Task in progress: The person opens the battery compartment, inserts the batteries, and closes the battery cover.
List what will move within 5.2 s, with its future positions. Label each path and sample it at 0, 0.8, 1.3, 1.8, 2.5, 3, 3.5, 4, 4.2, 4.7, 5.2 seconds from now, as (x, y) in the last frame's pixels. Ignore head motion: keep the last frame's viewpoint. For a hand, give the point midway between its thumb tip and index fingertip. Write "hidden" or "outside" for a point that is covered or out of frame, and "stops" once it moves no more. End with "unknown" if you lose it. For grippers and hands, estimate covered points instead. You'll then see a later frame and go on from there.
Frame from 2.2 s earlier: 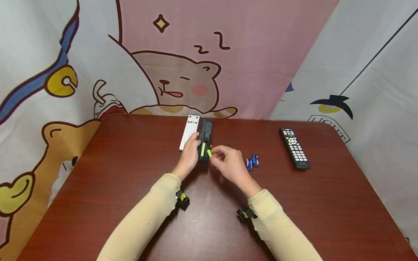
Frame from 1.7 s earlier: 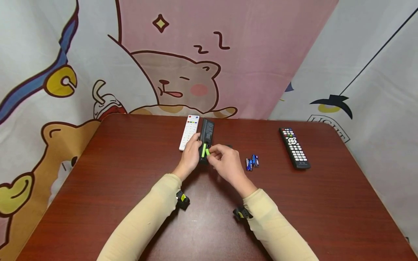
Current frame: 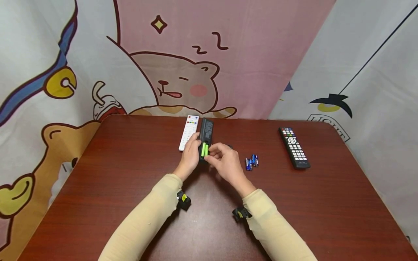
right hand: (212, 155) (211, 158) (212, 158) (215, 157) (226, 155) (231, 153) (232, 150) (230, 148) stops

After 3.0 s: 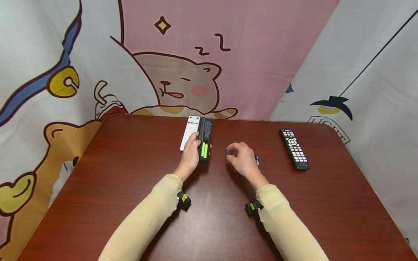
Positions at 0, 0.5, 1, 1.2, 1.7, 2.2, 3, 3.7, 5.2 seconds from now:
small black battery cover: (229, 152) (229, 151) (229, 150) (229, 150) (229, 149) (231, 148) (225, 150) (218, 149) (210, 150)
right hand: (232, 153) (232, 151) (231, 148) (231, 148) (231, 149) (233, 147) (229, 144) (222, 144) (213, 147)

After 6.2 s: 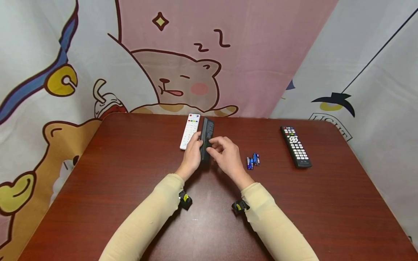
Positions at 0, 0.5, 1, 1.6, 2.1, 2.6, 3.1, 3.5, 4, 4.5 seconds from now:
small black remote control: (206, 138) (207, 138) (206, 139) (200, 138) (189, 136) (175, 134) (167, 132) (160, 133) (153, 135) (150, 136)
small black battery cover: (206, 149) (207, 149) (205, 150) (199, 149) (188, 147) hidden hidden hidden hidden hidden
left hand: (208, 138) (209, 137) (207, 137) (201, 135) (191, 134) (177, 131) (169, 130) (163, 132) (156, 134) (152, 136)
right hand: (213, 145) (213, 146) (214, 146) (218, 146) (224, 145) (229, 146) (238, 146) (249, 145) (267, 144) (284, 144)

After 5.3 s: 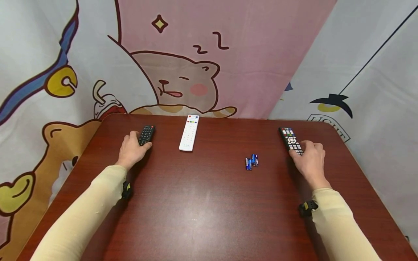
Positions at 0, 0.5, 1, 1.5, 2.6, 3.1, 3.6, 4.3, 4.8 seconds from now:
large black remote with white buttons: (293, 146) (295, 146) (294, 146) (292, 145) (280, 138) stops
left hand: (147, 138) (147, 139) (147, 139) (152, 135) (175, 133) (196, 134) (216, 138) (243, 144) (261, 149)
right hand: (303, 148) (305, 151) (304, 152) (304, 151) (288, 144) (283, 144) (280, 144) (277, 145) (275, 147)

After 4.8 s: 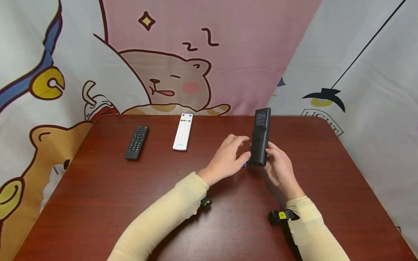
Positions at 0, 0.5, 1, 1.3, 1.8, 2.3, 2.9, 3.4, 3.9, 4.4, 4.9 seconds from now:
large black remote with white buttons: (260, 137) (256, 138) (256, 139) (258, 141) (254, 143) (254, 143) (253, 143) (255, 143) (257, 143) (259, 142) (262, 142)
long dark gray battery cover: (257, 153) (255, 154) (256, 155) (257, 156) (253, 158) (252, 159) (249, 158) (240, 157) (229, 156) (220, 161) (217, 164)
left hand: (254, 146) (259, 147) (261, 150) (263, 152) (259, 152) (258, 151) (253, 149) (244, 148) (234, 148) (227, 153) (224, 156)

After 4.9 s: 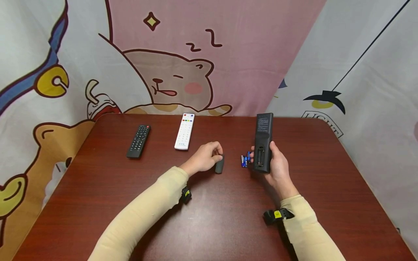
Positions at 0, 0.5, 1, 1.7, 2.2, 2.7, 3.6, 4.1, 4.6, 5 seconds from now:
left hand: (226, 156) (224, 158) (226, 160) (234, 156) (243, 159) (248, 161) (249, 163) (246, 163) (249, 161) (251, 160)
right hand: (271, 139) (276, 139) (277, 139) (278, 140) (279, 140) (279, 141) (278, 141) stops

